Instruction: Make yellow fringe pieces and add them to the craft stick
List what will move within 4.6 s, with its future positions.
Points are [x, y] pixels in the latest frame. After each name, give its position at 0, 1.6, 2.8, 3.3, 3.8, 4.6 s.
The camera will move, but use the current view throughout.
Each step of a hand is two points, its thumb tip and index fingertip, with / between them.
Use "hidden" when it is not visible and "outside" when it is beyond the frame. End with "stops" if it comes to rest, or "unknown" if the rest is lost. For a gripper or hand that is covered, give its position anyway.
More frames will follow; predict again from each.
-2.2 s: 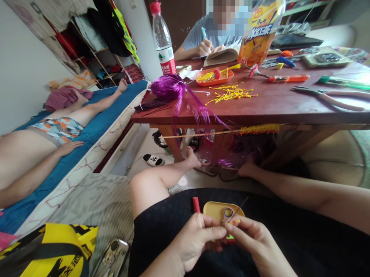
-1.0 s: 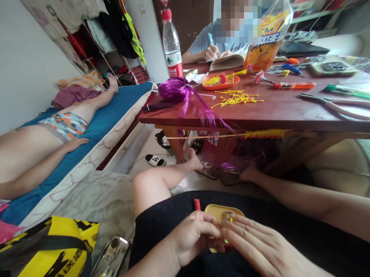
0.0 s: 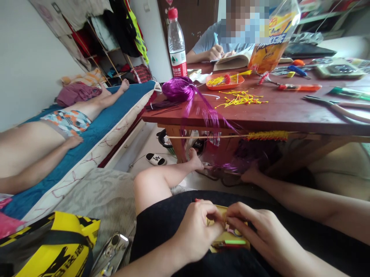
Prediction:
thin wire with small yellow fringe piece: [224, 220] [229, 195] [231, 225] [228, 220] [229, 204] [228, 204]
left hand: [224, 225]/[226, 233] [222, 208]/[219, 206] [230, 234]/[231, 229] [230, 225]/[229, 231] [228, 226]/[237, 236] [228, 209]/[227, 213]
right hand: [229, 218]/[229, 226] [237, 212]/[224, 197] [248, 236]/[233, 234] [233, 217]/[231, 226] [223, 203]/[229, 211] [239, 212]/[226, 212]

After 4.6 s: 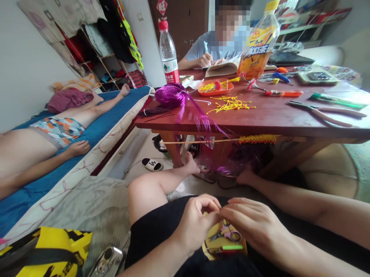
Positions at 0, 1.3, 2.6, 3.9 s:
thin wire with small yellow fringe piece: [221, 212] [232, 202] [228, 209] [229, 207]
left hand: [222, 216]/[221, 220] [228, 213]/[225, 216] [225, 215]/[227, 223] [224, 218]/[229, 225]
right hand: [232, 220]/[220, 219] [241, 220]/[225, 219] [232, 207]/[224, 208] [224, 193]/[226, 204]

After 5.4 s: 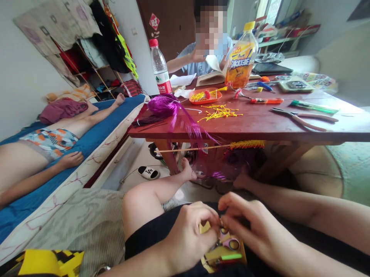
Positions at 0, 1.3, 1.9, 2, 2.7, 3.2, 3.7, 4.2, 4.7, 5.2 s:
thin wire with small yellow fringe piece: [221, 222] [222, 228] [222, 222] [219, 220] [222, 232] [221, 236] [222, 239] [220, 239] [220, 231] [222, 237]
left hand: [221, 229]/[220, 237] [225, 232]/[222, 243] [216, 227]/[220, 238] [216, 223]/[221, 233] [212, 235]/[217, 230] [216, 235]/[220, 241] [218, 239]/[221, 250] [216, 242]/[216, 242] [220, 228]/[218, 234] [222, 239]/[219, 238]
right hand: [222, 219]/[221, 224] [222, 224]/[219, 234] [222, 226]/[219, 221] [224, 224]/[221, 225] [222, 232]/[227, 243] [224, 236]/[226, 248] [223, 239]/[227, 251] [222, 240]/[220, 250] [224, 235]/[220, 238] [227, 236]/[222, 238]

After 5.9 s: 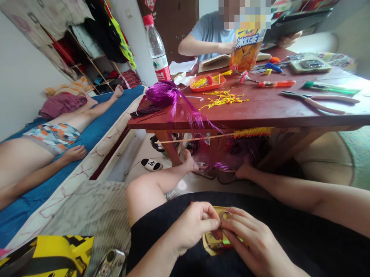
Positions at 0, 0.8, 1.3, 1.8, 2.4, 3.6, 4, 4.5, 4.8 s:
thin wire with small yellow fringe piece: [222, 222] [221, 225] [224, 223] [221, 223] [219, 222] [218, 213] stops
left hand: [223, 226]/[219, 223] [216, 231]/[219, 233] [225, 223]/[222, 236] [217, 224]/[221, 239] [215, 221]/[219, 235] [229, 241]/[226, 244] [213, 208]/[213, 224] [215, 212]/[218, 221] [214, 211]/[217, 220]
right hand: [228, 229]/[221, 235] [232, 235]/[221, 242] [225, 229]/[227, 241] [223, 223]/[221, 232] [220, 221]/[223, 233] [222, 217]/[219, 221] [229, 225]/[216, 220] [226, 225]/[216, 223] [222, 219]/[217, 226]

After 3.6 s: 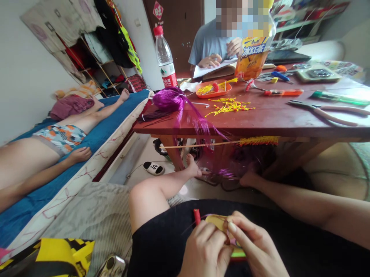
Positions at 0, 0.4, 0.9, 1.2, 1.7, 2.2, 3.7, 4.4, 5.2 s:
thin wire with small yellow fringe piece: [225, 224] [223, 227] [223, 226] [222, 226] [225, 232] [225, 233] [231, 239] [230, 238] [227, 231]
left hand: [237, 255]/[234, 258] [220, 218]/[220, 235] [222, 222]/[224, 232] [220, 220]/[223, 230] [222, 224]/[224, 237] [226, 227]/[221, 238] [230, 238]/[231, 257] [229, 235]/[227, 254] [227, 225]/[224, 239]
right hand: [229, 228]/[226, 232] [237, 238]/[222, 231] [233, 237]/[222, 234] [230, 230]/[223, 237] [229, 237]/[229, 250] [227, 234]/[227, 243] [228, 239]/[233, 247] [229, 236]/[234, 245] [228, 230]/[228, 238]

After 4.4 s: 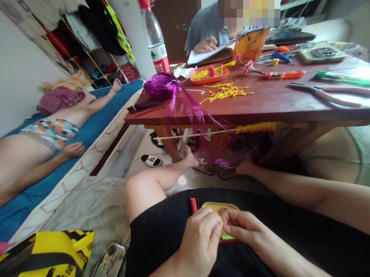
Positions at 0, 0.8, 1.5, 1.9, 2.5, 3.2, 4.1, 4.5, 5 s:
thin wire with small yellow fringe piece: [223, 224] [221, 218] [222, 216] [220, 217] [217, 210] [217, 214] [224, 225] [216, 211] [216, 211]
green-handled needle tool: [227, 238] [227, 238] [227, 238] [227, 238] [227, 238] [240, 214] [244, 219] [229, 224] [230, 225]
left hand: [222, 221]/[220, 239] [220, 212]/[218, 225] [224, 210]/[219, 222] [222, 213]/[219, 225] [215, 209]/[213, 222] [213, 214]/[212, 229] [220, 225]/[222, 231] [210, 216]/[211, 223] [210, 215]/[212, 223]
right hand: [222, 223]/[227, 231] [221, 217]/[222, 224] [221, 219]/[223, 224] [221, 218]/[224, 227] [225, 217]/[223, 221] [238, 217]/[231, 222] [229, 217]/[227, 224] [240, 235]/[226, 221] [242, 237]/[228, 223]

